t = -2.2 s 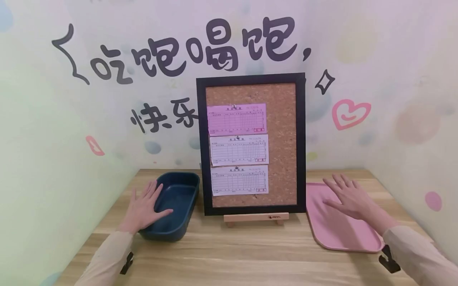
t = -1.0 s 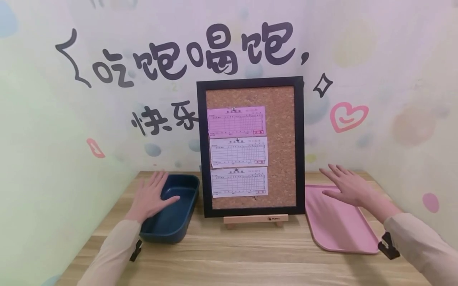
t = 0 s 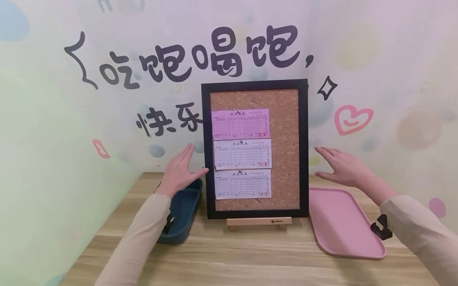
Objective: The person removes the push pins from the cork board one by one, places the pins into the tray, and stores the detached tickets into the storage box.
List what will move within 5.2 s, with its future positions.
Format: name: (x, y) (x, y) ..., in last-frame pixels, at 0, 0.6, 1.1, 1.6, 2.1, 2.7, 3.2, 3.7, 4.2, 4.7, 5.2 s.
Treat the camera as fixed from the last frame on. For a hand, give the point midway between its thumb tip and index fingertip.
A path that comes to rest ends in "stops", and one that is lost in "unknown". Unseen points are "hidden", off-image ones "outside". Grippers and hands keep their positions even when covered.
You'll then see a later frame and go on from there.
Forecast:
left hand: (201, 157) (207, 130) (209, 126) stops
right hand: (315, 162) (310, 147) (300, 135) (288, 129) (270, 123) (249, 117) (240, 111) stops

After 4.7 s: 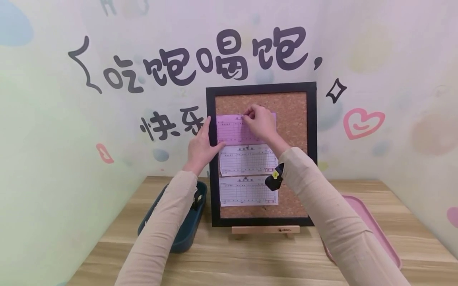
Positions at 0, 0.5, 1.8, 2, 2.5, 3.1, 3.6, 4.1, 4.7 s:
metal push pin: (243, 116) (243, 116) (245, 116) (245, 116) (245, 116) (258, 124) (263, 132) stops
left hand: (217, 129) (218, 129) (217, 130) (217, 130) (217, 130) (217, 130) (217, 131) (217, 129) (225, 118)
right hand: (243, 116) (245, 117) (244, 117) (244, 117) (245, 118) (257, 126) (263, 134) (264, 138) (263, 139)

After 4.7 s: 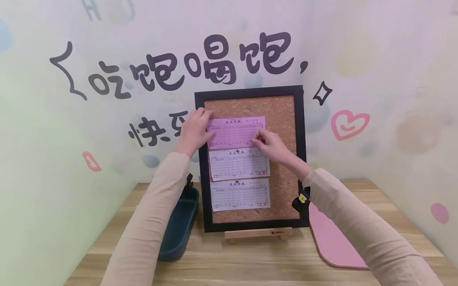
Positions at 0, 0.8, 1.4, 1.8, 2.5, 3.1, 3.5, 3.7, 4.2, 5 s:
pink ticket: (237, 133) (236, 133) (237, 133) (232, 132) (218, 136) (203, 143) (192, 156) (189, 164) (171, 190) (167, 209)
metal push pin: (253, 138) (252, 139) (252, 139) (257, 140) (280, 161) (297, 176) (306, 187) (311, 192) (320, 205) (328, 228)
left hand: (214, 122) (211, 126) (209, 125) (204, 123) (186, 131) (171, 143) (161, 156) (156, 166) (142, 191) (147, 215)
right hand: (253, 142) (252, 142) (252, 143) (256, 144) (280, 164) (296, 179) (307, 189) (312, 193) (321, 206) (329, 228)

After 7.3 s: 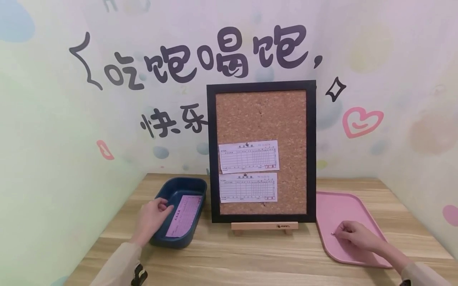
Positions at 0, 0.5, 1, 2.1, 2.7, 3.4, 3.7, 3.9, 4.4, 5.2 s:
left hand: (170, 204) (186, 178) (206, 166) (218, 156) stops
right hand: (335, 234) (336, 222) (324, 205) (280, 166) (264, 158) (250, 151) (248, 147) stops

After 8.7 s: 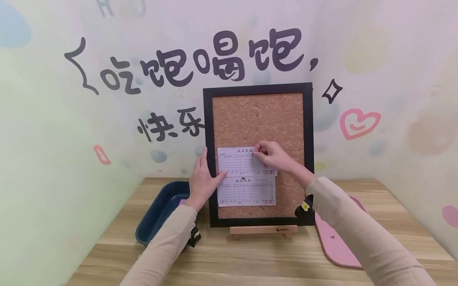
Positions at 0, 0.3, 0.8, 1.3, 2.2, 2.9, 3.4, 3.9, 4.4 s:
white ticket: (247, 162) (247, 162) (247, 161) (247, 162) (246, 160) (214, 156) (185, 173) (174, 192) (173, 202)
metal push pin: (254, 152) (259, 154) (259, 156) (260, 157) (261, 159) (284, 171) (307, 195) (329, 216) (337, 238)
left hand: (216, 159) (214, 157) (224, 149) (225, 153) (220, 152) (185, 156) (156, 173) (147, 194) (149, 209)
right hand: (253, 155) (258, 157) (259, 160) (259, 160) (260, 162) (283, 175) (307, 197) (330, 219) (338, 238)

